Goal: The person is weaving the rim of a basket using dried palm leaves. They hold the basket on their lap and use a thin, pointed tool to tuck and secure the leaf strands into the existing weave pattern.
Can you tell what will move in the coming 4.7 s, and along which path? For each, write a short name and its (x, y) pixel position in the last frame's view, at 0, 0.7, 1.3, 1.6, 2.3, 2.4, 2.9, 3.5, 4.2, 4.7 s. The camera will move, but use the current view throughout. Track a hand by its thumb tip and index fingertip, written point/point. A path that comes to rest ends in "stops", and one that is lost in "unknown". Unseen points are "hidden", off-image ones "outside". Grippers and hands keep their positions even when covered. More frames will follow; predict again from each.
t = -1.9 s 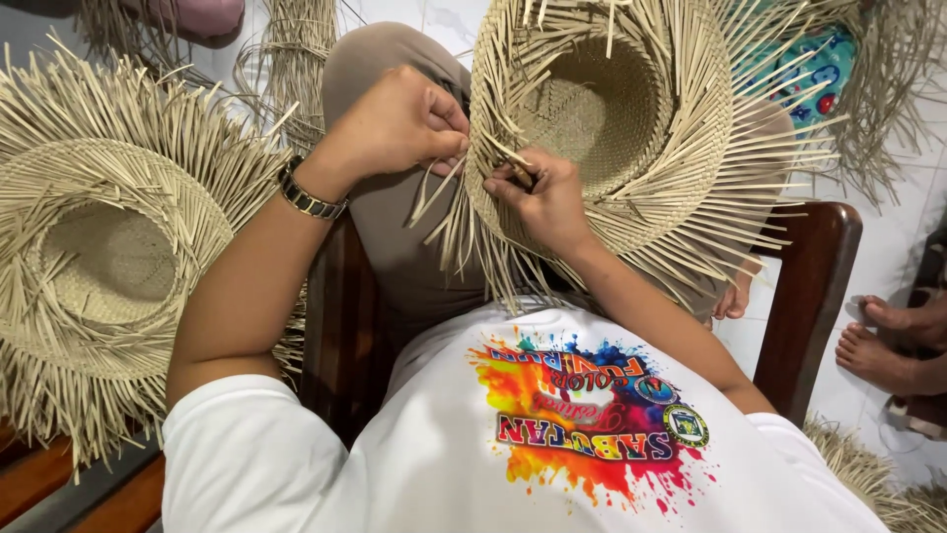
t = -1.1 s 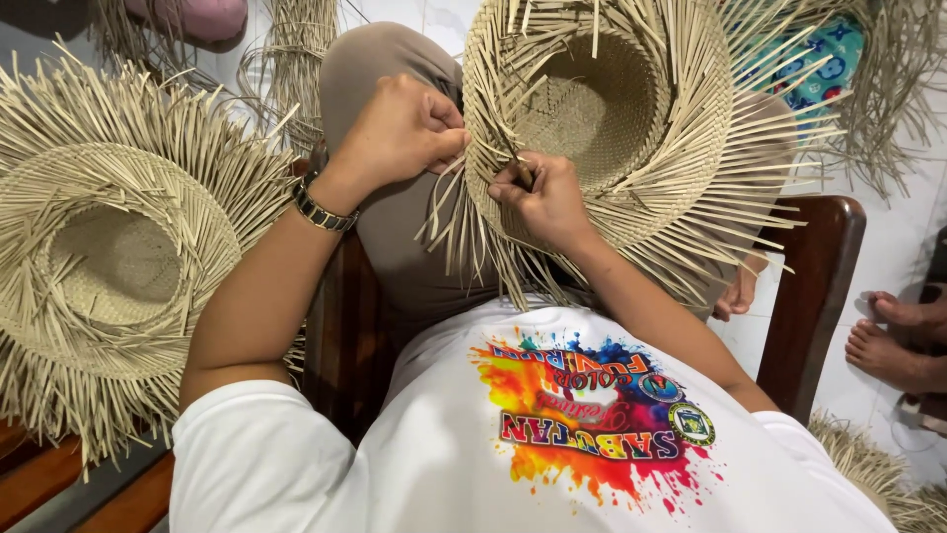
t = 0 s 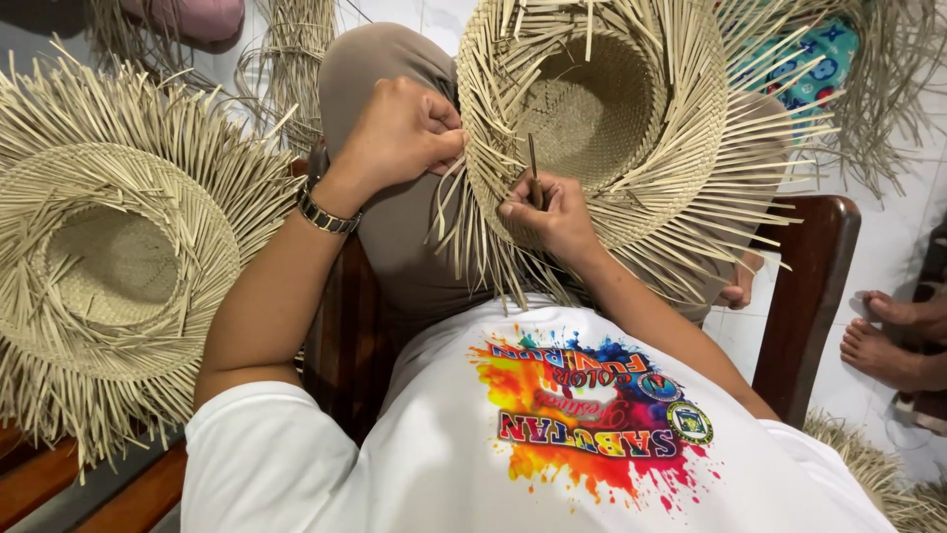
woven straw hat-shaped basket with partly finished rim: (590, 118) (593, 116) (594, 111) (594, 113) (591, 108) (586, 112) (597, 144) (597, 143) (586, 136) (593, 135)
thin pointed weaving tool: (534, 172) (544, 166) (545, 164) (545, 166) (568, 204) (571, 209) (587, 236) (581, 229) (513, 164) (522, 155)
left hand: (460, 139)/(463, 150) (464, 166)/(474, 159) (466, 162)/(472, 160) (478, 167)/(474, 166) (463, 157)/(466, 153) (459, 145)/(465, 141) (465, 126)/(471, 129) (461, 150)/(464, 145) (452, 146)/(462, 146) (445, 158)/(455, 146)
right hand: (501, 206)/(516, 212) (508, 208)/(520, 203) (507, 205)/(518, 204) (508, 203)/(521, 200) (622, 172)/(602, 145) (614, 210)/(596, 184) (585, 249)/(579, 239) (578, 247)/(577, 239) (467, 181)/(505, 202) (488, 181)/(496, 173)

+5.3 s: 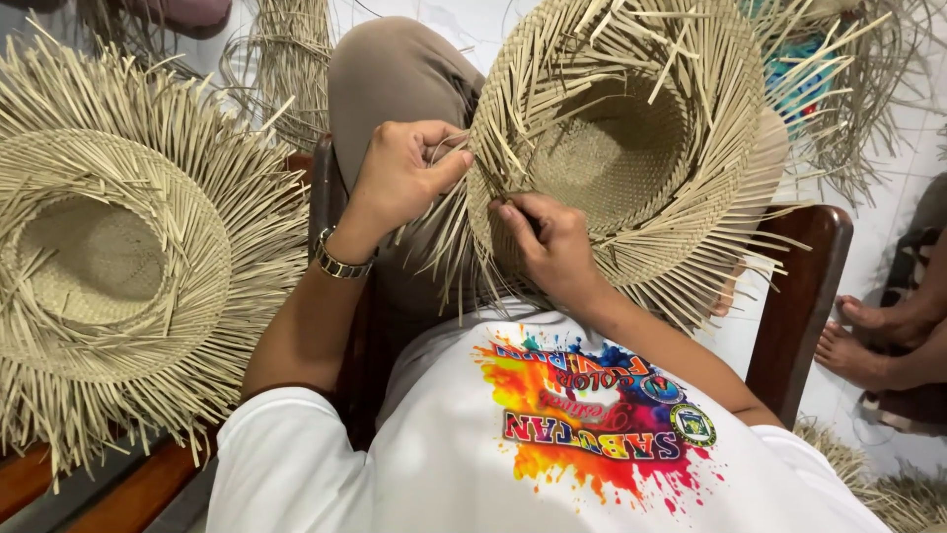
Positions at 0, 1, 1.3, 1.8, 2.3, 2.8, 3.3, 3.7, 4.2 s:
woven straw hat-shaped basket with partly finished rim: (614, 141) (615, 137) (612, 135) (609, 131) (609, 120) (604, 121) (606, 121) (607, 119) (606, 112)
thin pointed weaving tool: (516, 212) (517, 209) (514, 206) (516, 202) (515, 192) (512, 192) (519, 204) (516, 197) (513, 185)
left hand: (465, 160)/(476, 149) (464, 153)/(472, 148) (468, 152)/(473, 144) (469, 147)/(474, 140) (462, 148)/(470, 141) (465, 148)/(473, 138) (463, 142)/(474, 136) (464, 144)/(476, 140) (460, 130)/(473, 129)
right hand: (497, 209)/(491, 207) (497, 208)/(494, 205) (494, 202)/(490, 197) (501, 203)/(501, 198) (492, 193)/(492, 193) (490, 194)/(495, 186) (499, 205)/(501, 197) (499, 198)/(501, 193) (496, 184)/(493, 179)

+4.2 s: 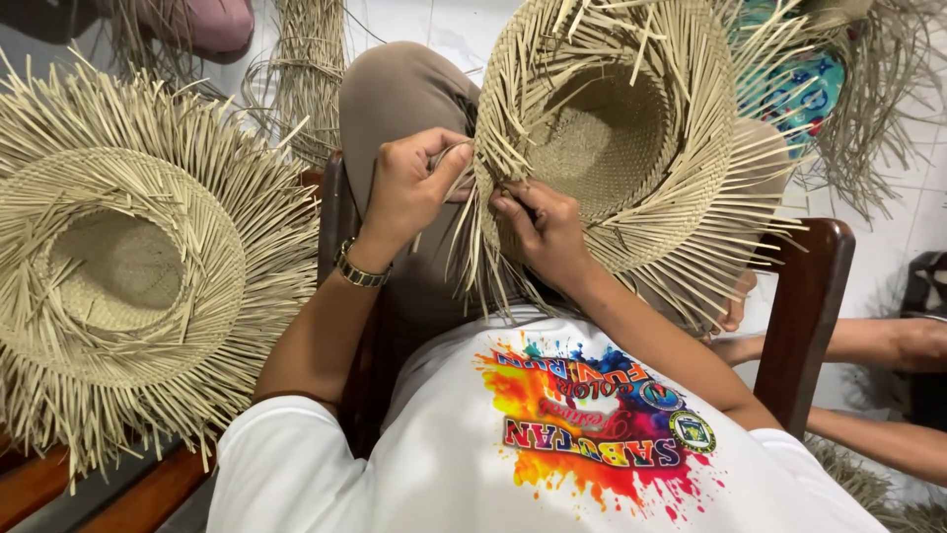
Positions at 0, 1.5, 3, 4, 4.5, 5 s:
woven straw hat-shaped basket with partly finished rim: (602, 130) (606, 127) (587, 109) stops
thin pointed weaving tool: (515, 200) (511, 186) (498, 176) stops
left hand: (464, 148)/(476, 147) (460, 156)/(470, 171) (439, 132)/(436, 127) (446, 138)/(445, 125) (445, 140)/(444, 124) (455, 136)/(446, 136)
right hand: (499, 199)/(496, 194) (490, 190)/(485, 189) (480, 177)/(488, 172) (479, 177)/(488, 174) (482, 178)/(490, 173) (484, 187)/(495, 188)

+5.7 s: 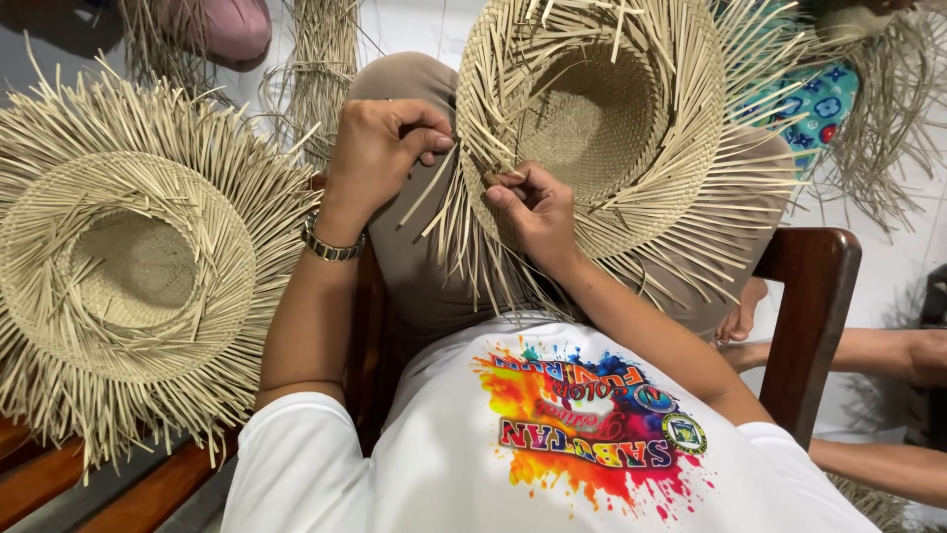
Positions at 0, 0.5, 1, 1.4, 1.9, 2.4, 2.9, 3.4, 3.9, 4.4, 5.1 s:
thin pointed weaving tool: (505, 179) (505, 180) (509, 176) (512, 179) (514, 185) (523, 195) (514, 195) (524, 201) (522, 215) (546, 238) (537, 246)
left hand: (456, 134)/(451, 137) (452, 129)/(451, 133) (427, 109)/(417, 124) (462, 162)/(449, 159) (478, 152)/(476, 141) (472, 150)/(473, 148) (472, 148)/(476, 153) (476, 154)/(480, 158) (474, 150)/(474, 153) (465, 150)/(466, 142) (477, 147)/(485, 145)
right hand: (488, 190)/(499, 191) (488, 191)/(496, 191) (492, 185)/(502, 186) (497, 176)/(505, 174) (493, 183)/(503, 180) (496, 193)/(506, 190) (527, 193)/(513, 209) (529, 210)/(521, 209) (542, 212)/(528, 234) (558, 236)/(544, 252) (539, 253)/(535, 263)

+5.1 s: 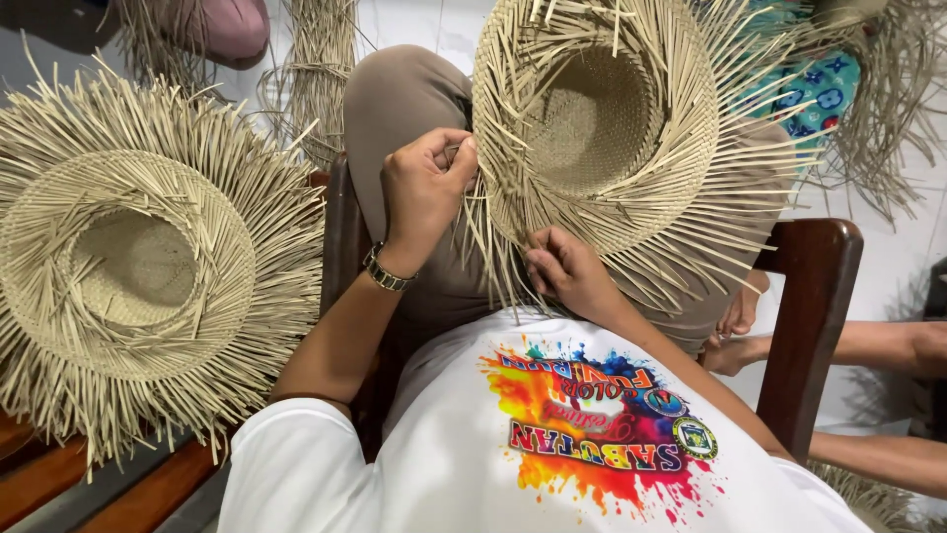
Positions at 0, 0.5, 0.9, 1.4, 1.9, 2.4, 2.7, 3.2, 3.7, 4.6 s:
woven straw hat-shaped basket with partly finished rim: (593, 114) (594, 118) (615, 166) (606, 172) (611, 172) (610, 164) (609, 160) (606, 157) (605, 152) (603, 150)
thin pointed weaving tool: (531, 241) (625, 132) (583, 199) (593, 191) (595, 192) (612, 190) (531, 177) (515, 192) (526, 195) (512, 212)
left hand: (468, 142)/(476, 140) (468, 152)/(474, 150) (479, 132)/(487, 123) (472, 143)/(483, 135) (476, 134)/(490, 130) (469, 164)/(480, 154) (467, 168)/(481, 160) (465, 179)/(470, 163) (461, 176)/(464, 167) (466, 171)/(469, 163)
right hand: (533, 249)/(529, 259) (569, 156)/(583, 158) (590, 250)/(596, 238) (595, 240)/(596, 234) (596, 241)/(597, 234) (600, 218)/(603, 214) (491, 200)/(518, 192) (480, 209)/(506, 196) (506, 210)/(518, 183) (504, 227)/(500, 198)

